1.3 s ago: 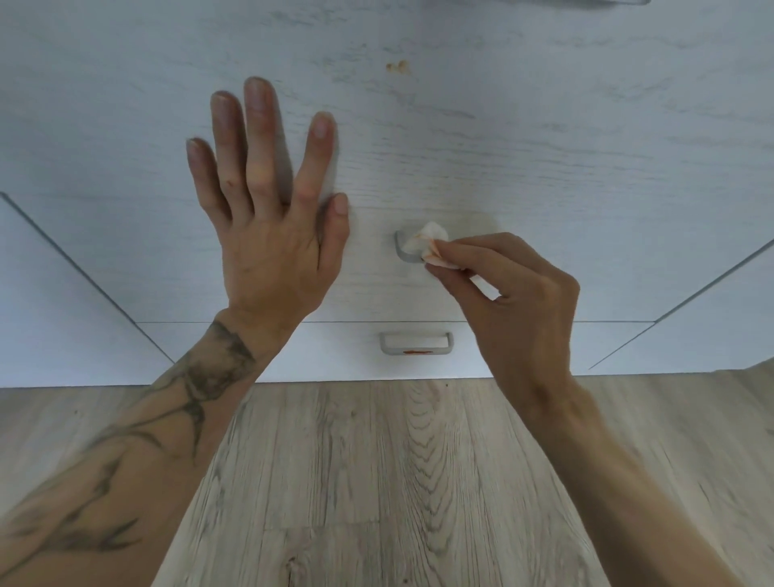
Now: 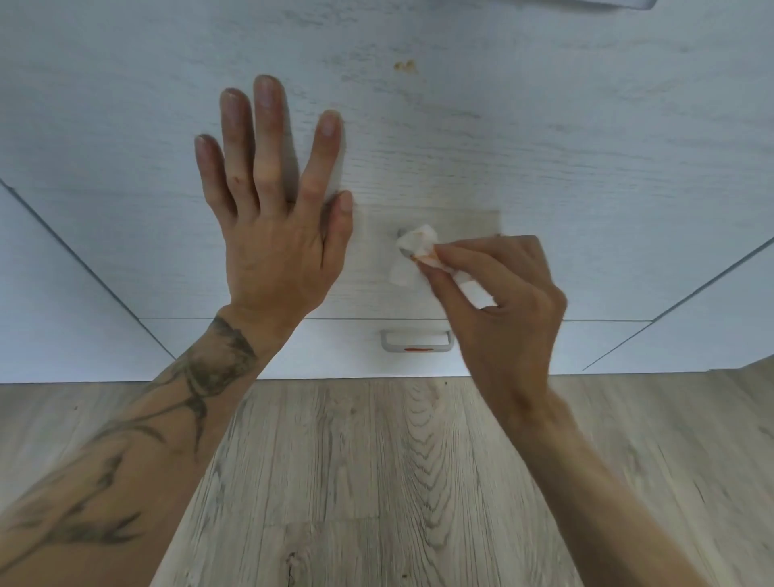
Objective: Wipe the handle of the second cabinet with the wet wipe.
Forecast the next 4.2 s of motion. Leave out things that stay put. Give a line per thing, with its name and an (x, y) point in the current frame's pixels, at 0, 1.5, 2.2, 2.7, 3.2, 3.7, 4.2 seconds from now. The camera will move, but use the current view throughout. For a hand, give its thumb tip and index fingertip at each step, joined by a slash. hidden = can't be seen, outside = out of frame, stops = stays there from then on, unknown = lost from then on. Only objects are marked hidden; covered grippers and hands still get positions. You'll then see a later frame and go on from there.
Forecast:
crumpled white wet wipe: (420, 248) (455, 248) (484, 246) (476, 331) (428, 347) stops
left hand: (333, 182)/(306, 111) (331, 182)/(303, 109) (331, 182)/(303, 108) (327, 217)/(313, 151) (334, 240)/(314, 185) stops
right hand: (436, 259)/(443, 249) (468, 259)/(473, 248) (497, 267)/(501, 254) (491, 334)/(493, 329) (438, 354)/(433, 342) (439, 353)/(440, 343) (447, 351)/(447, 342)

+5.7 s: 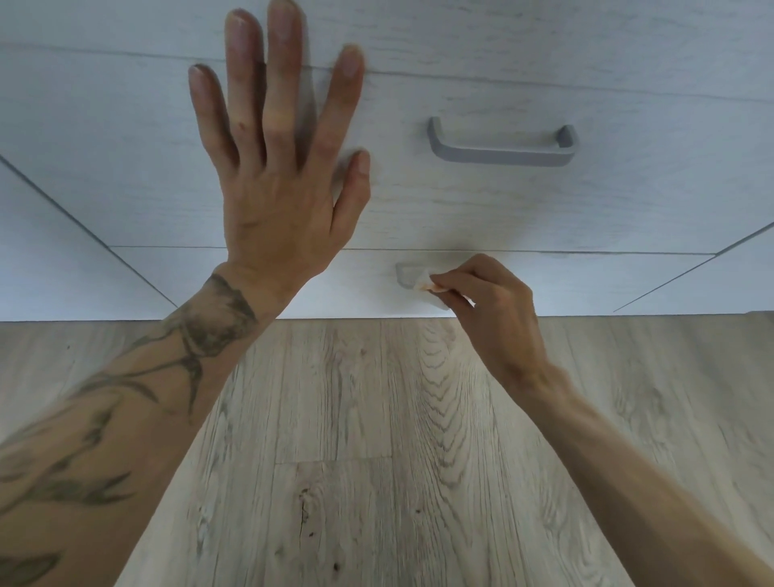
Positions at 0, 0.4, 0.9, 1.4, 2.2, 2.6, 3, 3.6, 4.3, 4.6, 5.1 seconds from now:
crumpled white wet wipe: (426, 282) (426, 282) (450, 286) (422, 283) (414, 283) (415, 281) (432, 284) (437, 285) (407, 283) (449, 291) (503, 287)
left hand: (351, 139)/(322, 54) (348, 138)/(319, 53) (347, 138)/(317, 53) (347, 138)/(320, 55) (351, 137)/(322, 56) (350, 137)/(321, 57) (350, 138)/(317, 54) (355, 139)/(321, 54) (355, 144)/(327, 57) (356, 142)/(321, 46) (343, 153)/(320, 51)
right hand: (442, 288)/(439, 278) (439, 289)/(437, 277) (460, 285)/(459, 279) (446, 285)/(431, 268) (419, 292)/(420, 280) (425, 290)/(428, 277) (437, 291)/(441, 279) (446, 294)/(447, 280) (414, 293)/(414, 281) (465, 296)/(466, 279) (511, 296)/(512, 290)

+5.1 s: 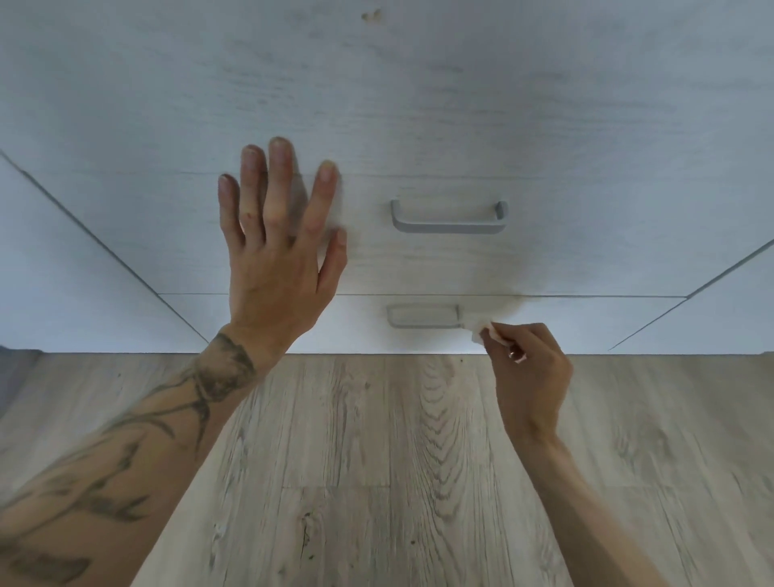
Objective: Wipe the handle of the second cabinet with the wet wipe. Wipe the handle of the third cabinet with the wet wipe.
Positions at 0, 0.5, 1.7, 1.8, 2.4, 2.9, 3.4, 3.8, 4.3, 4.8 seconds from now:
crumpled white wet wipe: (479, 327) (265, 285) hidden hidden hidden hidden hidden hidden hidden hidden
left hand: (332, 224)/(309, 160) (28, 249)/outside unknown
right hand: (487, 335)/(488, 330) (262, 281)/(246, 278) unknown

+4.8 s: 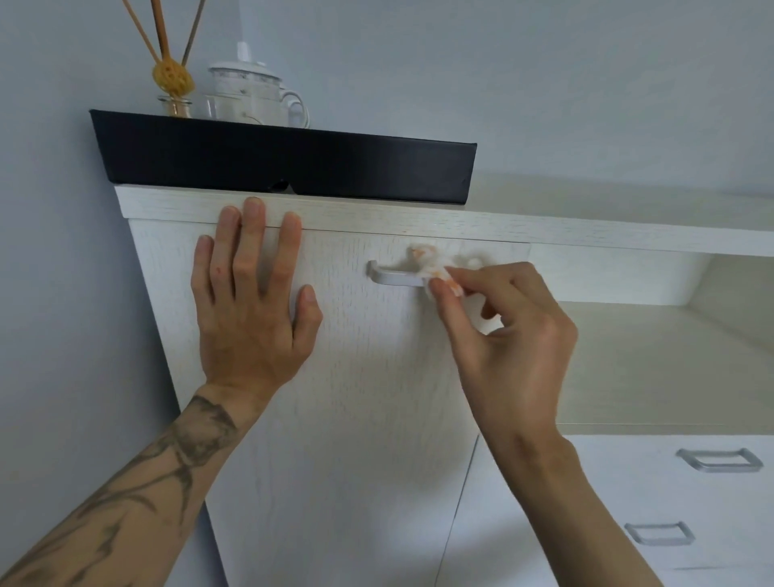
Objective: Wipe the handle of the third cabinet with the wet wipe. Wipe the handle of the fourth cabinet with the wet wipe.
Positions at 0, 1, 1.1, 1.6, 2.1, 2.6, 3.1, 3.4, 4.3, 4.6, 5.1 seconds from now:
crumpled white wet wipe: (433, 270) (494, 271) (486, 263) outside hidden hidden hidden hidden hidden hidden hidden
left hand: (300, 277)/(276, 212) (299, 273)/(273, 214) (308, 278)/(275, 217) outside unknown
right hand: (447, 285)/(450, 278) (505, 296)/(508, 289) (499, 287)/(503, 282) outside unknown

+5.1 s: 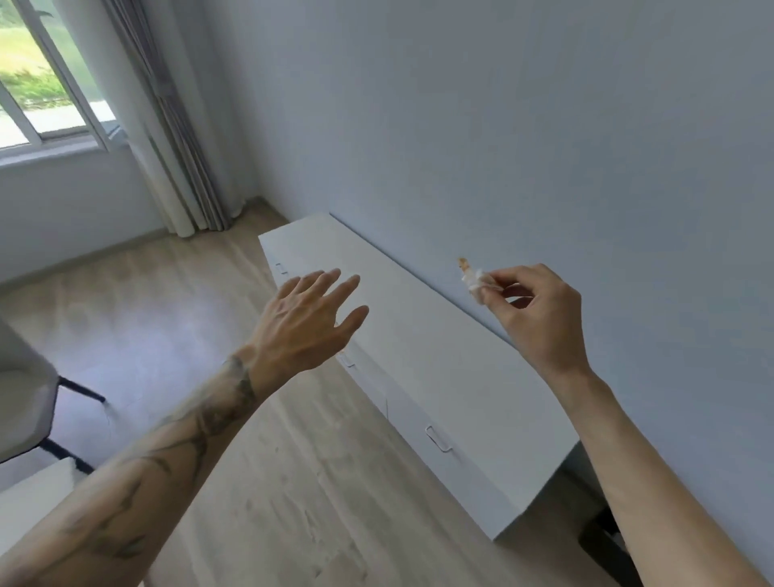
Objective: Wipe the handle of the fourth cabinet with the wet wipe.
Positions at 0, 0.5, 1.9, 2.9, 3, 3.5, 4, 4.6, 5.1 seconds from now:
crumpled white wet wipe: (474, 281) (443, 280) (439, 442) (436, 441) (438, 444) (441, 447) (437, 441) stops
left hand: (365, 306)/(357, 269) (379, 285)/(388, 267) (418, 393)/(423, 383) (413, 395)/(420, 386) stops
right hand: (479, 284)/(484, 288) (444, 285)/(444, 286) (438, 448)/(438, 446) (436, 446)/(439, 443) (439, 448)/(441, 445) (442, 451)/(444, 448) (437, 445)/(438, 442) stops

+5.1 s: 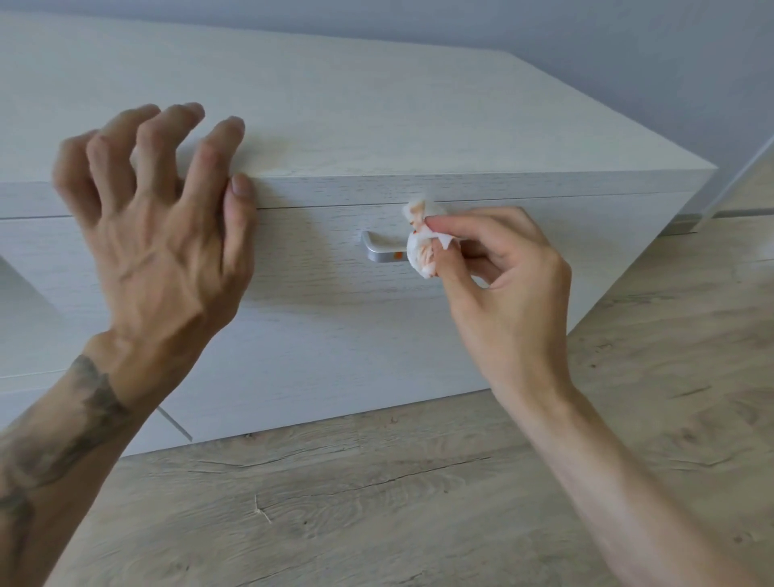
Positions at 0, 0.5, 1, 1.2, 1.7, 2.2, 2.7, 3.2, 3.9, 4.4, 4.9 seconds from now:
crumpled white wet wipe: (424, 242) (386, 249) (420, 246) (387, 247) (371, 248) (381, 251) (411, 244) (406, 249) (465, 279) (92, 279) outside
left hand: (221, 174)/(217, 125) (222, 170)/(216, 123) (220, 168)/(214, 121) (222, 170)/(216, 122) (218, 171)/(214, 122) (220, 172)/(217, 125) (220, 171)/(219, 123) (220, 171)/(216, 121) (229, 186)/(224, 130) outside outside
right hand: (445, 248)/(431, 227) (402, 259)/(398, 241) (434, 255)/(431, 241) (409, 257)/(405, 245) (392, 259)/(387, 245) (403, 263)/(395, 245) (427, 252)/(422, 236) (425, 257)/(417, 242) (483, 296)/(479, 283) (118, 301)/(100, 287) outside

